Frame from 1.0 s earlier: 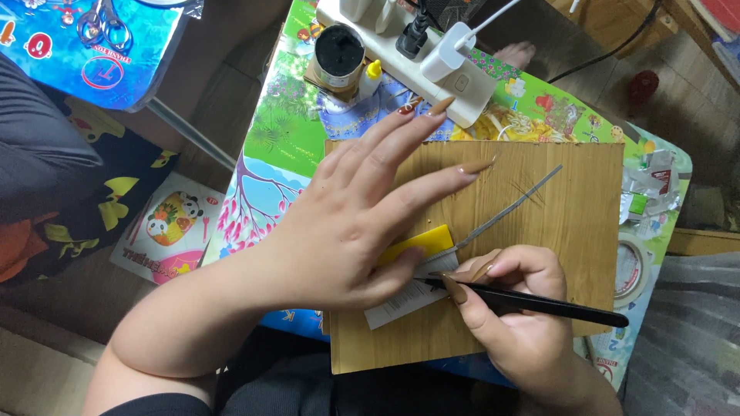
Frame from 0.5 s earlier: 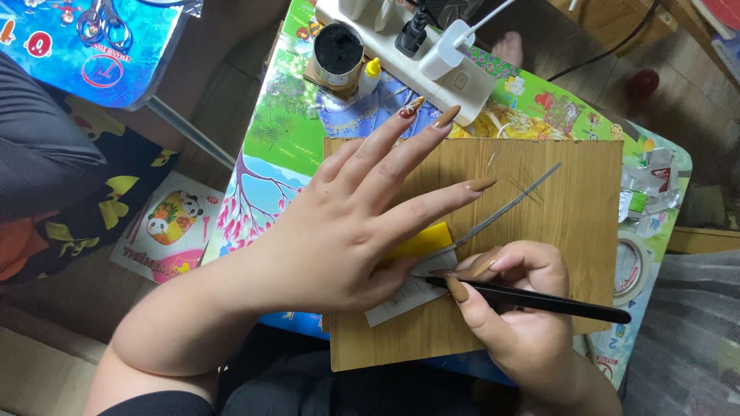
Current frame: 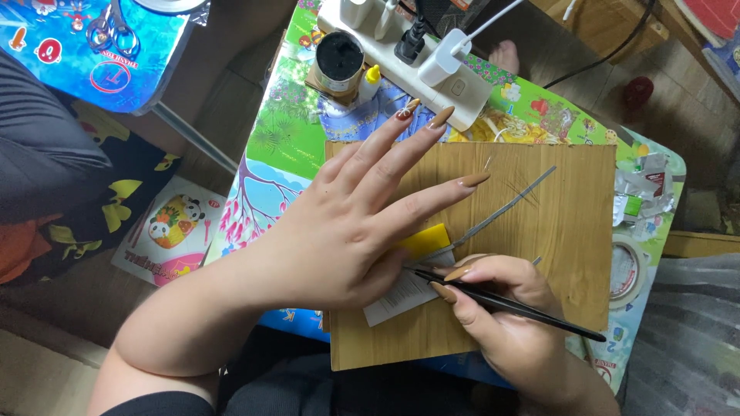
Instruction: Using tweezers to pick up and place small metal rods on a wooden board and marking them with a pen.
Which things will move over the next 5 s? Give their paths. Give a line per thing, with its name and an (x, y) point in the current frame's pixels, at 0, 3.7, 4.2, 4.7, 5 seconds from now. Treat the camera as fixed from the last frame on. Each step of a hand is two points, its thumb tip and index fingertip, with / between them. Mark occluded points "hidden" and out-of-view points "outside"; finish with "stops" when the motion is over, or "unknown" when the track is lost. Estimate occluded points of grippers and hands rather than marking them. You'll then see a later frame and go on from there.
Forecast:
black tweezers: (509, 305) hidden (729, 351) outside (707, 303)
wooden board: (469, 248) (463, 257) (463, 261) (473, 272) (478, 267)
left hand: (385, 245)/(467, 186) (358, 96)/(403, 117) (359, 104)/(400, 121) (384, 115)/(424, 124) (317, 82)/(345, 76)

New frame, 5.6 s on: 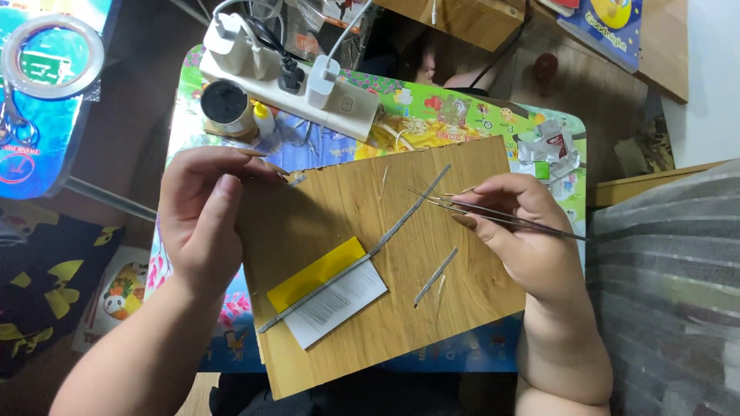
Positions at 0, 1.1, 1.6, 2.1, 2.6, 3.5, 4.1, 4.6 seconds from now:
black tweezers: (506, 218) (499, 213) (509, 211) (511, 206) (503, 223) (513, 205) (516, 198) (519, 205)
right hand: (469, 220)/(479, 193) (459, 213)/(465, 189) (465, 206)/(475, 183) (465, 200)/(478, 173) (458, 214)/(468, 189) (468, 191)/(481, 173) (467, 188)/(485, 165) (466, 196)/(484, 173)

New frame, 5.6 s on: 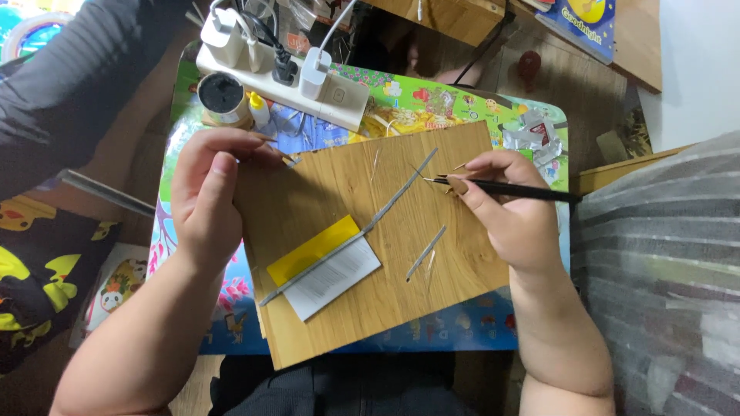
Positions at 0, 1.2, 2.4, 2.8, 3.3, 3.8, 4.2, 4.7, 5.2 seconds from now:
black tweezers: (504, 190) (531, 274) (592, 247) (563, 229) (560, 238) (648, 310) (548, 365) outside outside
small translucent glue bottle: (260, 113) (260, 113) (260, 113) (260, 113) (203, 97) (274, 375) outside (406, 411) (398, 399)
yellow bottle cap: (254, 101) (254, 101) (254, 101) (254, 101) (169, 107) (255, 245) (316, 342) outside outside
thin dark rod: (420, 174) (432, 254) stops
left hand: (218, 158)/(256, 144) (238, 160)/(253, 146) (229, 120)/(172, 55) (255, 117)/(225, 72) (184, 136)/(169, 109) outside outside outside outside
right hand: (460, 183)/(470, 169) (494, 258)/(512, 239) (583, 223)/(554, 216) (551, 211)/(537, 205) (557, 228)/(530, 211) (634, 313)/(598, 274) outside outside/(400, 412) outside/(390, 404)

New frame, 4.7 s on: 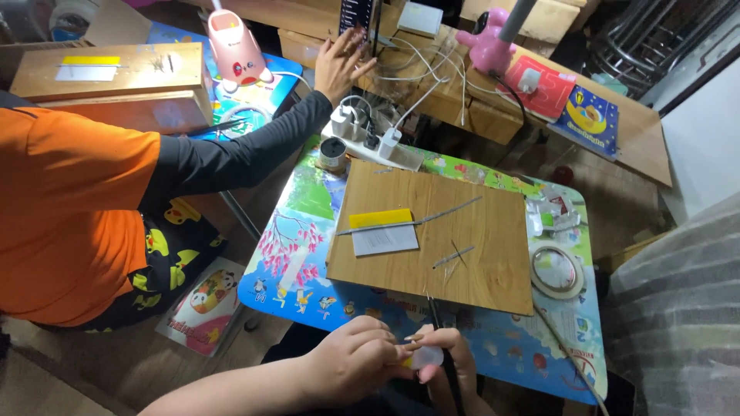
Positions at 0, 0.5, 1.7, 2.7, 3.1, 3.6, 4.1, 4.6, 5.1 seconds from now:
black tweezers: (446, 352) (439, 353) (445, 341) (444, 266) (446, 266) (469, 284) (462, 316) (440, 329) (444, 336)
small translucent glue bottle: (427, 358) (421, 355) (422, 357) (426, 271) (427, 269) (454, 277) (435, 349) (417, 349) (421, 347)
yellow bottle cap: (406, 362) (400, 353) (395, 348) (395, 316) (395, 316) (393, 317) (393, 327) (389, 332) (393, 336)
left hand: (409, 372)/(398, 354) (403, 364)/(387, 350) (397, 355)/(394, 345) (388, 307)/(387, 332) (389, 306)/(387, 333) (387, 307)/(385, 336) (383, 308)/(374, 339) (382, 319)/(368, 345) (375, 391)/(390, 315)
right hand: (428, 373)/(422, 344) (418, 367)/(414, 345) (408, 367)/(426, 341) (404, 270)/(424, 248) (406, 268)/(424, 246) (432, 283)/(458, 265) (425, 355)/(444, 332) (402, 363)/(425, 330) (406, 364)/(428, 332)

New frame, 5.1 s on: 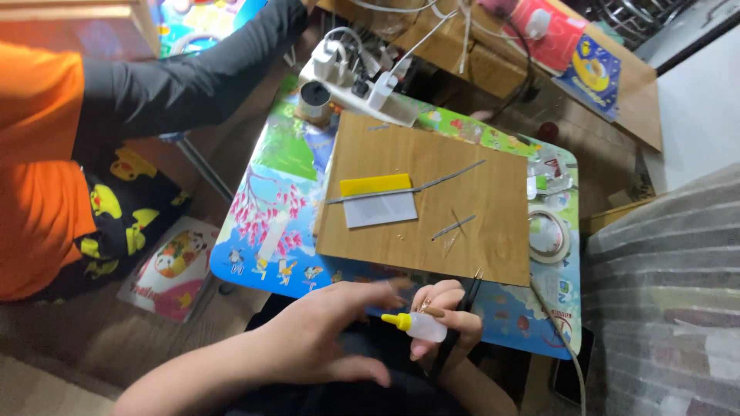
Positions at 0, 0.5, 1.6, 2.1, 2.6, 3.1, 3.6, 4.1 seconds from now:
black tweezers: (457, 324) (464, 317) (566, 277) (564, 275) (506, 333) (472, 351) (520, 334) (479, 330)
yellow bottle cap: (398, 320) (396, 316) (334, 104) hidden hidden hidden hidden hidden
left hand: (383, 384)/(396, 300) (399, 335)/(406, 286) (333, 108)/(330, 103) (342, 116)/(342, 115) (395, 302)/(412, 266) (404, 339)/(414, 322) (242, 325)/(244, 325) outside
right hand: (416, 353)/(439, 318) (411, 347)/(443, 319) (568, 280)/(556, 277) (545, 264)/(566, 262) (467, 320)/(471, 306) (441, 363)/(444, 344) (499, 337)/(509, 328) (469, 340)/(463, 320)

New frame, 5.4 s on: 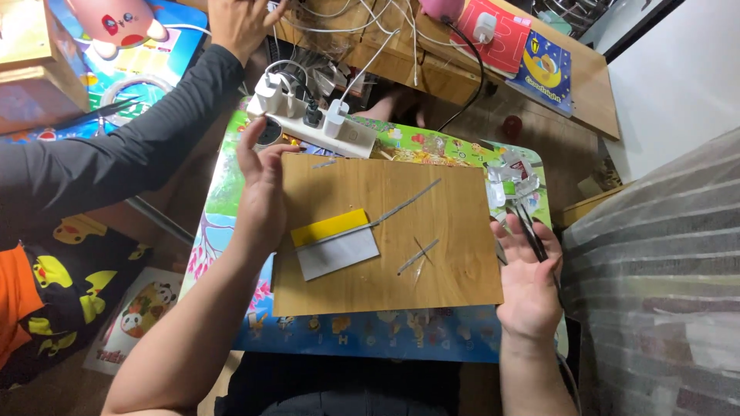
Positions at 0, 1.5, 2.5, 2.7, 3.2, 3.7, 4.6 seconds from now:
black tweezers: (533, 239) (480, 249) (468, 255) (470, 253) (475, 254) (475, 252) (471, 258)
wooden board: (385, 233) (360, 226) stops
thin dark rod: (423, 252) (423, 252) (423, 252) (406, 229) stops
left hand: (270, 157)/(260, 123) (238, 175)/(248, 162) (227, 156)/(249, 157) stops
right hand: (553, 264)/(538, 230) (443, 252)/(458, 238) (435, 250)/(445, 239) (436, 249)/(446, 235) (442, 252)/(458, 228) (441, 249)/(454, 227) (438, 257)/(446, 233)

